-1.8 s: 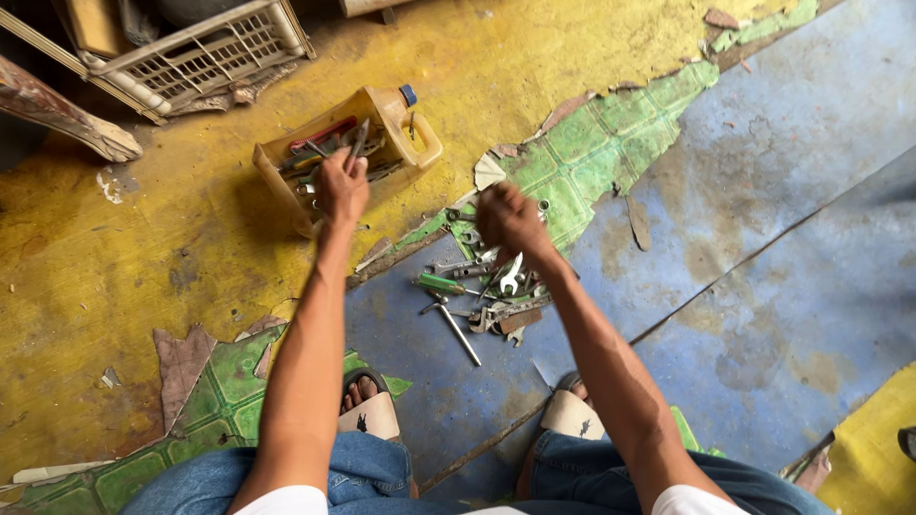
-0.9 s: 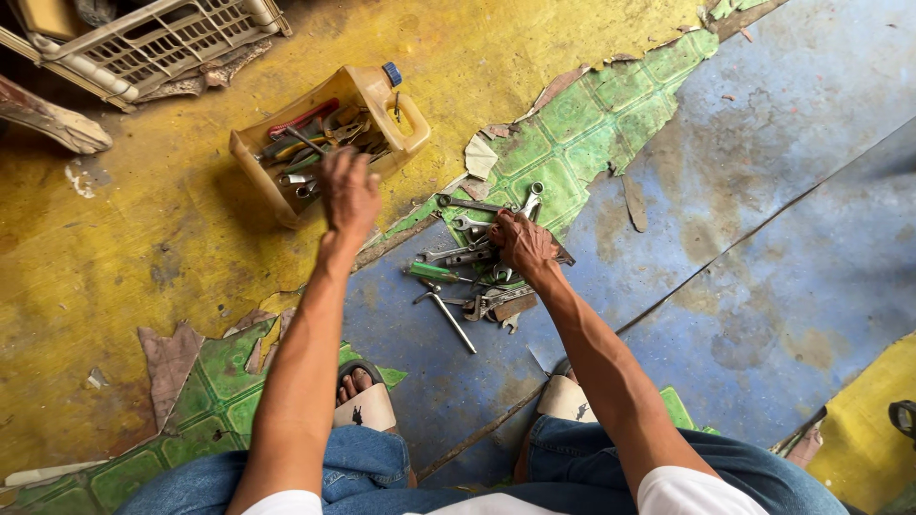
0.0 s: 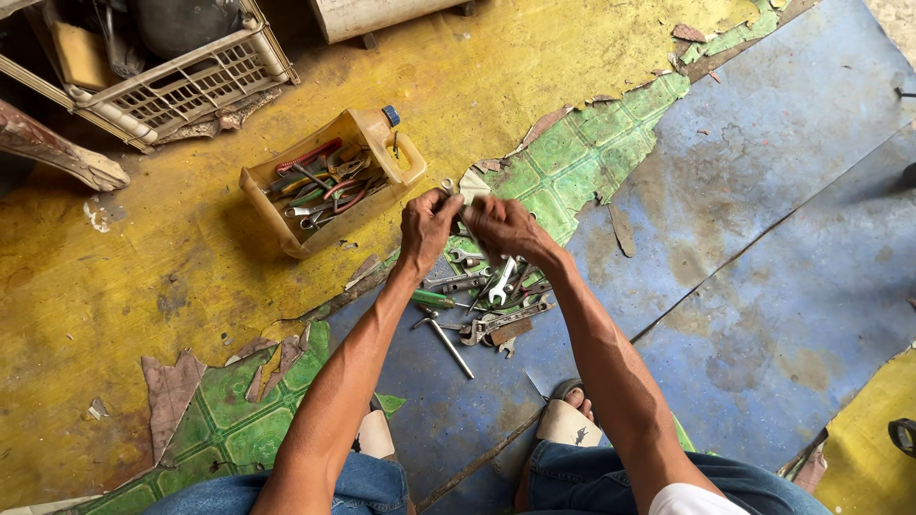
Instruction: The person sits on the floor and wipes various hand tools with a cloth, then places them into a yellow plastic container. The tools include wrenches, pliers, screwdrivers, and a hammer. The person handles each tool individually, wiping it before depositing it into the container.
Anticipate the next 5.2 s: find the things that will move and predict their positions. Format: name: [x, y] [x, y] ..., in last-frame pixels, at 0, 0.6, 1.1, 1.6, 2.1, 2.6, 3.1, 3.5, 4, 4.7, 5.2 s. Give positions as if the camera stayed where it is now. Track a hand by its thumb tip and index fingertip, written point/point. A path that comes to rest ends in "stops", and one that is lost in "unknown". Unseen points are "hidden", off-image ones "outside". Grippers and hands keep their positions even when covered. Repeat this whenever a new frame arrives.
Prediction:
brown cloth rag: [481, 223] [446, 256] [486, 200] [506, 216] [505, 228] [495, 233] [523, 233] [544, 247] [541, 256] [518, 257] [500, 210]
silver offset ring wrench: [458, 200] [418, 187] [444, 172] [497, 240] [485, 228] [449, 211] [345, 186] [323, 159] [315, 162] stops
socket wrench with dark handle: [462, 285] [462, 285] [462, 285] [462, 285] [462, 285] [462, 285] [462, 285] [462, 285] [462, 285] [469, 247] [485, 224]
left hand: [461, 192]/[456, 212] [409, 162]/[420, 179] [451, 186]/[459, 201] [507, 236]/[500, 245] [484, 228]/[471, 243] [448, 213]/[438, 219] [333, 196]/[336, 191] [308, 170]/[304, 155] [368, 182]/[367, 171] [471, 258]/[459, 261] [502, 230]/[499, 232]
right hand: [470, 211]/[481, 227] [438, 214]/[434, 234] [499, 171]/[483, 178] [513, 176]/[518, 185] [500, 182]/[505, 195] [482, 195]/[485, 209] [517, 196]/[520, 212] [537, 208]/[538, 220] [535, 214]/[537, 229] [507, 211]/[508, 231] [510, 181]/[499, 183]

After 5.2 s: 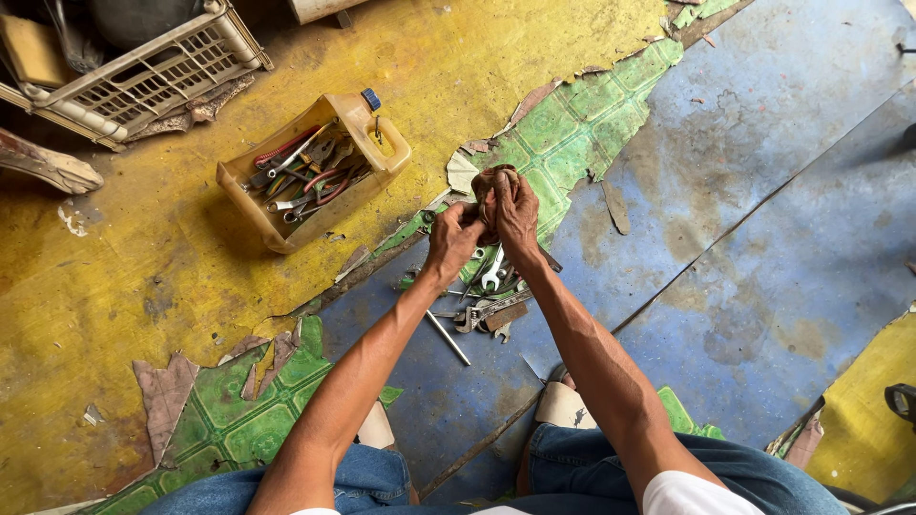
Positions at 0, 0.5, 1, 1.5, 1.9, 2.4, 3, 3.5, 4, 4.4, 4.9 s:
brown cloth rag: [490, 193] [478, 194] [478, 223] [466, 236] [441, 325] [449, 255] [456, 257] [478, 203] [488, 200] [469, 227] [469, 217]
socket wrench with dark handle: [474, 210] [486, 176] [456, 193] [420, 222] [419, 235] [417, 250] [382, 202] [407, 187] [415, 186] [422, 186] [428, 207]
long L-shaped hex key: [447, 336] [447, 336] [447, 336] [447, 336] [452, 341] [434, 239] [419, 184] [434, 191] [457, 245] [449, 180] [461, 174]
left hand: [493, 214]/[490, 216] [471, 190]/[485, 209] [468, 185]/[470, 197] [431, 201]/[421, 211] [419, 223]/[398, 244] [442, 234]/[425, 246] [404, 166]/[399, 166] [442, 187]/[438, 188] [482, 243]/[477, 237] [452, 183]/[452, 183] [456, 190]/[459, 189]
right hand: [499, 163]/[488, 165] [502, 159]/[478, 156] [469, 173]/[467, 193] [455, 210]/[455, 234] [426, 327]/[444, 328] [430, 251]/[440, 248] [433, 211]/[441, 228] [485, 161]/[472, 173] [478, 166]/[494, 190] [462, 174]/[451, 183] [456, 175]/[466, 189]

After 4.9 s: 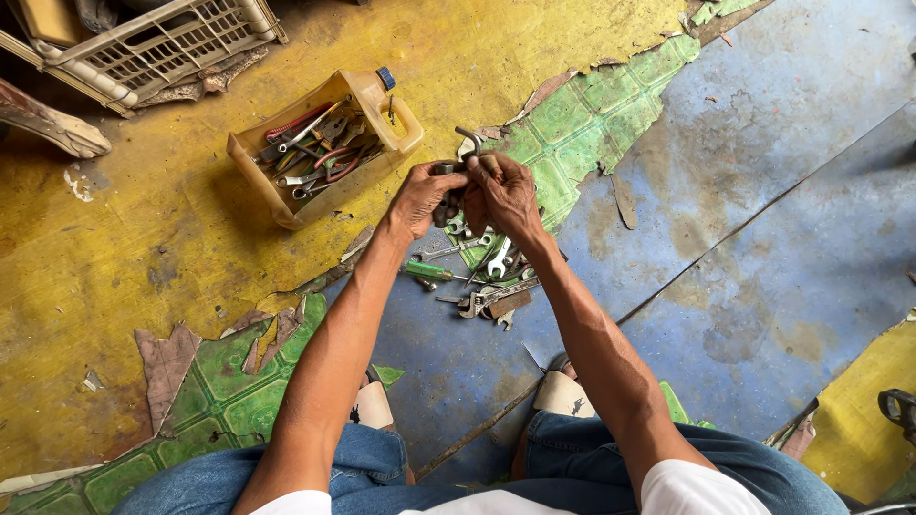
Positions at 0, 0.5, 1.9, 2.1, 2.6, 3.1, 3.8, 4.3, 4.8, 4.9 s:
brown cloth rag: [478, 203] [506, 164] [480, 197] [456, 230] [468, 240] [474, 232] [485, 236] [504, 193] [496, 156] [502, 152]
socket wrench with dark handle: [444, 186] [422, 176] [428, 190] [431, 205] [362, 251] [339, 257] stops
long L-shaped hex key: [474, 157] [496, 148] [455, 177] [444, 191] [376, 238] [311, 282] stops
green-handled screwdriver: [445, 275] [445, 275] [445, 275] [445, 275] [445, 275] [445, 275] [443, 272] [418, 193] [494, 186] [499, 188]
left hand: [466, 176]/[469, 174] [403, 132]/[441, 147] [422, 145]/[420, 183] [433, 153]/[427, 190] [374, 215]/[359, 240] [397, 241]/[381, 218] [419, 271]/[422, 254] [401, 195]/[390, 190] [495, 194]/[483, 186] [499, 201]/[485, 194]
right hand: [468, 160]/[477, 175] [522, 133]/[521, 136] [470, 171]/[467, 173] [445, 193]/[455, 204] [444, 202]/[463, 201] [450, 200]/[475, 198] [463, 202]/[480, 206] [526, 141]/[508, 152] [513, 138]/[504, 144] [528, 133]/[514, 137]

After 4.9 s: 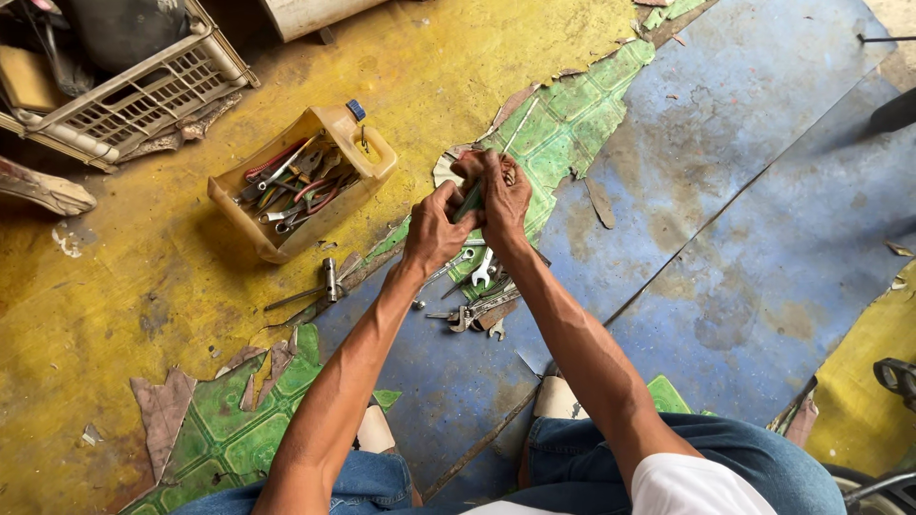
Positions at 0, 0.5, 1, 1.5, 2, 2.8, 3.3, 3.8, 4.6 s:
brown cloth rag: [474, 167] [546, 162] [455, 164] [437, 203] [422, 226] [462, 220] [505, 208] [527, 240] [477, 253]
green-handled screwdriver: [469, 202] [505, 223] [465, 177] [406, 176] [399, 182] [350, 169] [279, 218] [288, 212] [304, 203]
large silver combination wrench: [488, 257] [488, 257] [488, 257] [488, 257] [488, 257] [488, 257] [488, 257] [488, 257] [439, 191]
left hand: [478, 214]/[464, 209] [484, 224]/[493, 238] [451, 187]/[467, 203] [411, 166]/[419, 179] [387, 159]/[398, 157] [365, 168]/[377, 184] [294, 213]/[295, 211] [332, 194]/[324, 176] [459, 206]/[450, 231]
right hand: [496, 146]/[485, 152] [591, 118]/[561, 118] [475, 150]/[465, 152] [429, 199]/[435, 197] [422, 195]/[421, 203] [463, 177]/[462, 214] [512, 154]/[503, 191] [511, 189]/[520, 214] [454, 218]/[461, 230]

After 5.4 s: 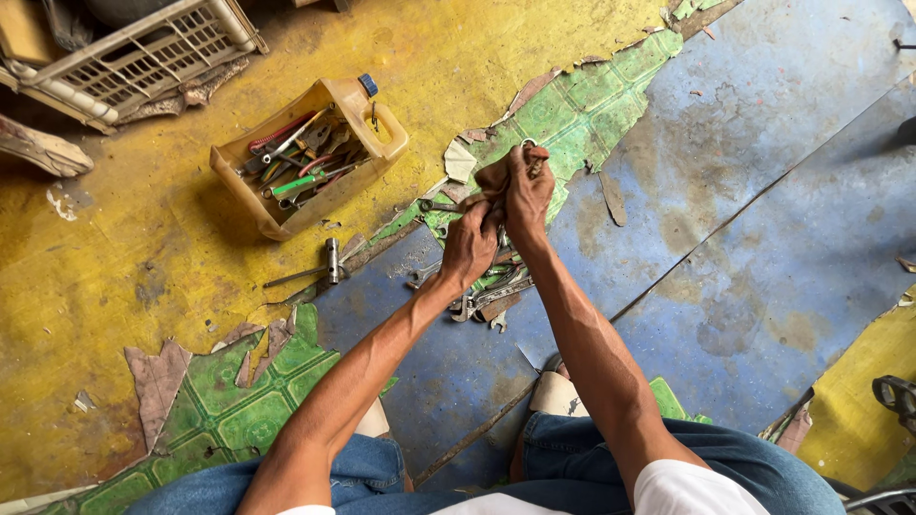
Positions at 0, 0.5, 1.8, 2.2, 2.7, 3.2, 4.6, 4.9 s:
brown cloth rag: [504, 172] [492, 170] [471, 239] [478, 228] [482, 226] [541, 206] [493, 187] [502, 184]
large silver combination wrench: [510, 186] [486, 204] [416, 183] [342, 177] [277, 147] [273, 141] stops
dark slim metal chisel: hidden hidden hidden hidden [500, 236] [500, 236] [481, 164] [494, 200]
left hand: [497, 208]/[499, 209] [493, 210]/[500, 219] [372, 137]/[385, 152] [272, 153]/[292, 162] [210, 153]/[221, 153] [281, 142]/[280, 141] [484, 205]/[482, 202] [497, 227]/[492, 223]
right hand: [516, 135]/[511, 147] [514, 136]/[504, 154] [446, 207]/[458, 222] [453, 197]/[467, 205] [459, 190]/[475, 201] [537, 162]/[535, 172] [504, 144]/[479, 154] [507, 138]/[501, 148]

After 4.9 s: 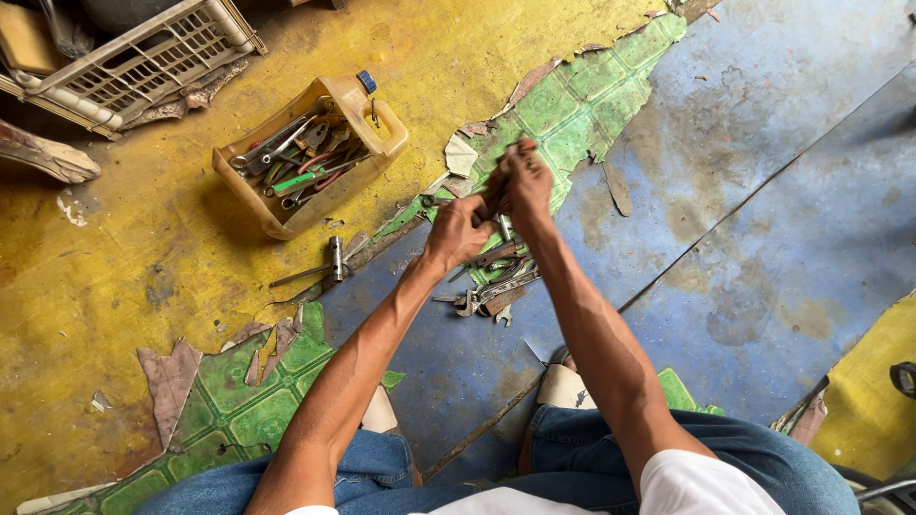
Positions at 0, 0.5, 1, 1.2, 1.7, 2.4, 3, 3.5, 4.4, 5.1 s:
brown cloth rag: [504, 177] [518, 161] [477, 191] [459, 210] [451, 210] [512, 205] [531, 199] [546, 230] [492, 199] [507, 243]
dark slim metal chisel: [495, 193] [512, 186] [454, 189] [433, 165] [400, 183] [284, 157] hidden hidden hidden hidden
flat rusty metal file: [494, 256] [494, 256] [494, 256] [494, 256] [494, 256] [494, 256] [494, 256] [494, 256] [476, 214] [465, 200]
left hand: [500, 220]/[495, 216] [504, 206]/[510, 216] [462, 184]/[459, 190] [442, 162]/[442, 176] [389, 153]/[399, 165] [241, 144]/[261, 142] [357, 146]/[362, 147] [445, 188]/[443, 188] [488, 203]/[486, 203] [465, 215]/[465, 216]
right hand: [508, 130]/[501, 141] [536, 111]/[520, 114] [462, 166]/[458, 172] [439, 185]/[444, 195] [430, 205]/[435, 210] [488, 169]/[494, 179] [510, 177]/[517, 190] [529, 213]/[542, 224] [477, 161]/[483, 178] [498, 246]/[493, 230]

